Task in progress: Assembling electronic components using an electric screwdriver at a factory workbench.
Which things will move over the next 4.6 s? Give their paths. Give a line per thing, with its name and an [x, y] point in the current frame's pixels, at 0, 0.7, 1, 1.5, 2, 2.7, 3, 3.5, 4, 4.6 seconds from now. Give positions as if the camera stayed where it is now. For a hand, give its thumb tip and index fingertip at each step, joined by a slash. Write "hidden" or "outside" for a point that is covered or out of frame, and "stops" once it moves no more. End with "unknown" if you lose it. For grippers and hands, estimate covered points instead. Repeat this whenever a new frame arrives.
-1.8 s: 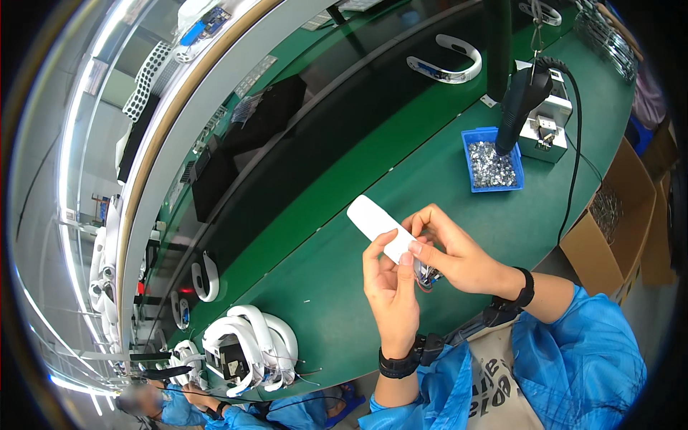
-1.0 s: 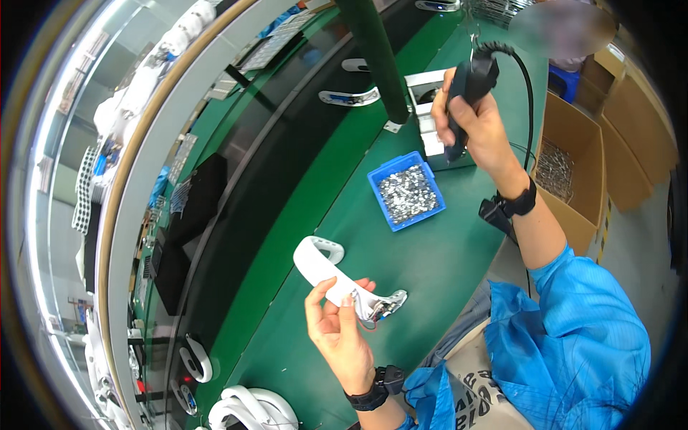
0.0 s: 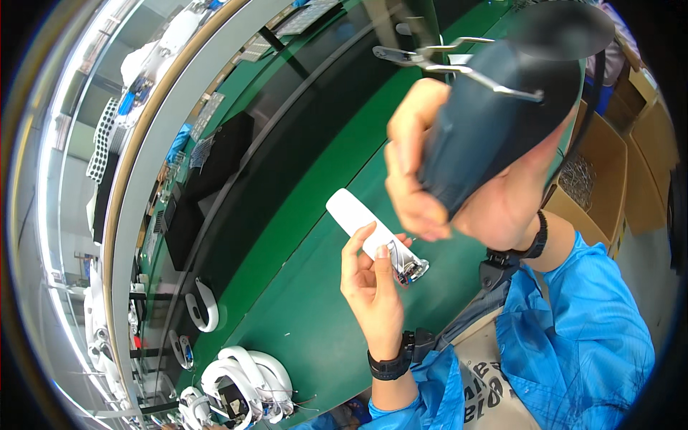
dark electric screwdriver: [497, 118] [347, 182] [339, 194] [340, 222] [525, 69] [516, 79] [518, 92] [489, 104] [485, 107] [466, 128]
white U-shaped neck fan housing: [353, 215] [343, 214] [339, 215] [408, 271] [353, 218] [366, 213] [369, 206] [365, 210] stops
left hand: [387, 246]/[372, 226] [384, 250]/[373, 230] [384, 249]/[375, 230] [386, 252]/[379, 244] [377, 256]/[363, 236] [414, 250]/[376, 230] [422, 246]/[383, 223] [418, 251]/[423, 246] [425, 255]/[375, 215] [421, 257]/[382, 230]
right hand: [602, 128]/[417, 154] [493, 104]/[329, 204] [478, 116]/[325, 226] [414, 235]/[316, 235] [557, 63]/[490, 70] [555, 63]/[495, 82] [589, 80]/[471, 108] [565, 68]/[457, 109] [574, 85]/[434, 126] [582, 106]/[430, 146]

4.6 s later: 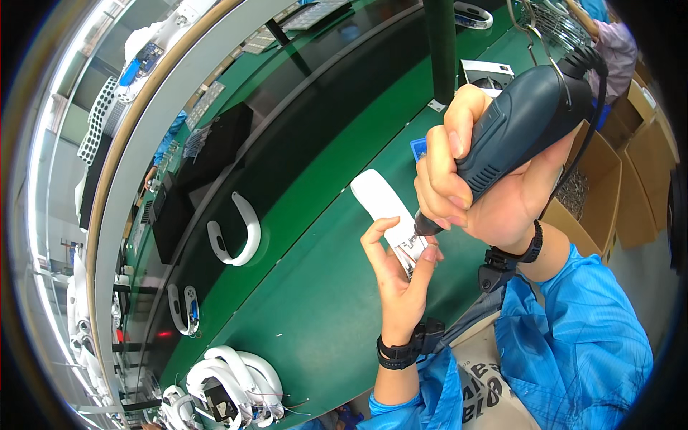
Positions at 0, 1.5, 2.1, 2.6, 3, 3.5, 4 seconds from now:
dark electric screwdriver: [516, 129] [364, 283] [455, 251] [411, 238] stops
white U-shaped neck fan housing: [377, 198] [350, 218] [297, 287] [305, 269] [304, 272] [300, 273] [303, 259]
left hand: [432, 247]/[396, 218] [412, 266]/[377, 242] [324, 326]/[326, 294] [342, 307]/[334, 281] [362, 299]/[329, 291] [353, 304]/[330, 290] [361, 287]/[338, 277]
right hand: [596, 124]/[470, 140] [521, 275]/[351, 247] [520, 202]/[454, 169] [375, 318]/[374, 308] [380, 319]/[378, 313] [363, 314]/[358, 315] [373, 304]/[368, 299]

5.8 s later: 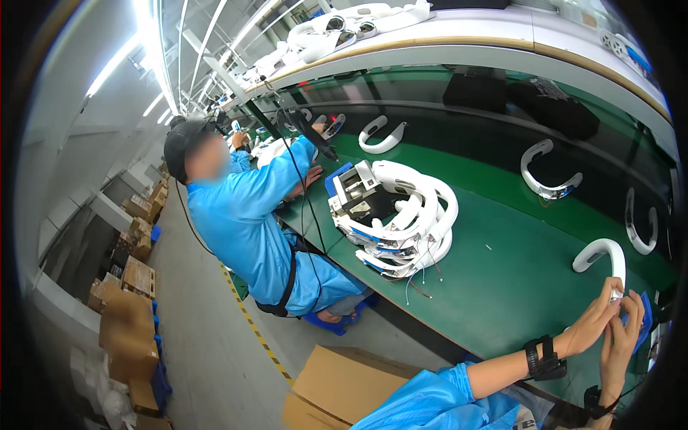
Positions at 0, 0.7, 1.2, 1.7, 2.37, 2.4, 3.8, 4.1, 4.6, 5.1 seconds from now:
white U-shaped neck fan housing: [611, 250] [604, 259] [646, 206] [666, 255] stops
white U-shaped neck fan housing: [540, 188] [540, 188] [540, 188] [577, 201] [631, 232] [637, 240] hidden hidden hidden hidden
small metal clip: hidden hidden hidden hidden hidden hidden [634, 323] [627, 340] [619, 318] hidden
left hand: [614, 300]/[619, 290] [595, 287]/[602, 282] [535, 211]/[535, 205] [560, 186]/[538, 193] [586, 211]/[585, 202] [589, 220]/[587, 210] [611, 337]/[618, 289] [613, 339]/[621, 291] [611, 332]/[622, 288] [610, 311]/[616, 289]
right hand: [613, 324]/[617, 313] [591, 334]/[597, 321] [581, 333]/[581, 327] [572, 323]/[570, 321] [624, 333]/[626, 330] [625, 333]/[628, 329] [631, 333]/[633, 327] [629, 341]/[628, 336] [622, 323]/[624, 316] [633, 323]/[635, 321]

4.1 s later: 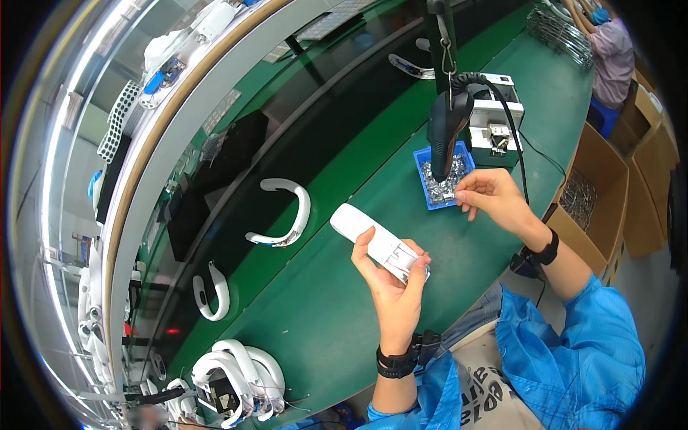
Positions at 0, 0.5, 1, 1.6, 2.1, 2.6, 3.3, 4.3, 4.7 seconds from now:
dark electric screwdriver: [447, 127] [447, 127] [447, 127] [522, 83] [515, 83] [522, 107] [314, 252] [277, 288] [493, 191]
white U-shaped neck fan housing: [358, 226] [363, 221] [354, 234] [339, 252] [344, 244] [359, 233] [358, 234] [344, 240] [350, 246]
small metal clip: [457, 197] [396, 253] hidden hidden hidden hidden hidden hidden hidden
left hand: [425, 258]/[372, 229] [414, 258]/[370, 226] [383, 260]/[367, 236] [384, 281]/[361, 254] [396, 266]/[370, 238] [397, 262]/[375, 235] [388, 277]/[368, 248] [376, 288]/[346, 263] [385, 282]/[361, 256]
right hand: [460, 195]/[454, 193] [406, 250]/[400, 242] [420, 224]/[421, 218] [521, 77]/[501, 75] [534, 81]/[489, 96] [575, 105]/[480, 146] [489, 165]/[355, 258] [384, 261]/[325, 277] [529, 206]/[395, 239]

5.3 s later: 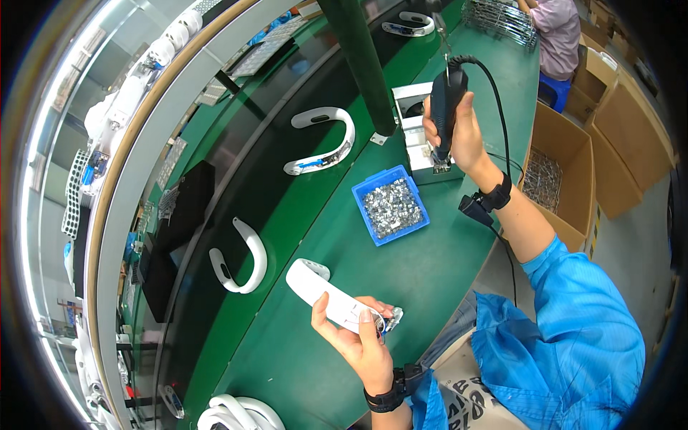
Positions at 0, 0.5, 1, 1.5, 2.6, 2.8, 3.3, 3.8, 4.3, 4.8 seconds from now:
dark electric screwdriver: [446, 107] [452, 179] [365, 292] [358, 301] [343, 297] [402, 229] [378, 188] stops
white U-shaped neck fan housing: [310, 285] [305, 288] [304, 289] [303, 289] [296, 309] [272, 338] [242, 354] [245, 337] [248, 320] [243, 339]
left hand: [365, 309]/[323, 292] [377, 305]/[330, 288] [375, 311]/[333, 292] [375, 313]/[333, 294] [341, 341]/[326, 305] [309, 359]/[300, 323] [277, 366]/[264, 335] [280, 348]/[267, 329] [295, 326]/[269, 321] [287, 348]/[272, 328]
right hand: [475, 93]/[427, 115] [523, 146]/[418, 205] [429, 311]/[322, 317] [404, 336]/[316, 321] [394, 279]/[293, 305] [477, 193]/[366, 219] [373, 327]/[371, 303] [314, 346]/[321, 347] [313, 312]/[319, 314] [302, 344]/[290, 351]

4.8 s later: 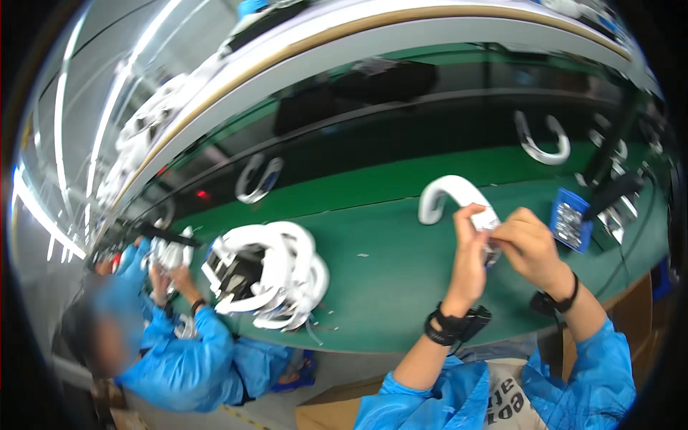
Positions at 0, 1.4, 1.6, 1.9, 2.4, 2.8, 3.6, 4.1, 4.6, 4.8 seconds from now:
white U-shaped neck fan housing: [459, 190] [479, 170] [484, 145] [485, 154] [532, 164] stops
white U-shaped neck fan housing: [249, 198] [249, 198] [249, 198] [249, 198] [249, 198] [249, 198] [249, 198] [339, 179] [358, 160] [408, 179]
left hand: [482, 232]/[481, 208] [483, 198]/[479, 196] [480, 172]/[477, 161] [462, 162]/[453, 133] [358, 283]/[358, 274] [429, 309]/[429, 291] [387, 255]/[390, 242] [339, 174]/[327, 190] [352, 162]/[344, 167] [407, 189]/[389, 179]
right hand: [502, 239]/[497, 234] [523, 263]/[523, 239] [621, 283]/[644, 208] unknown

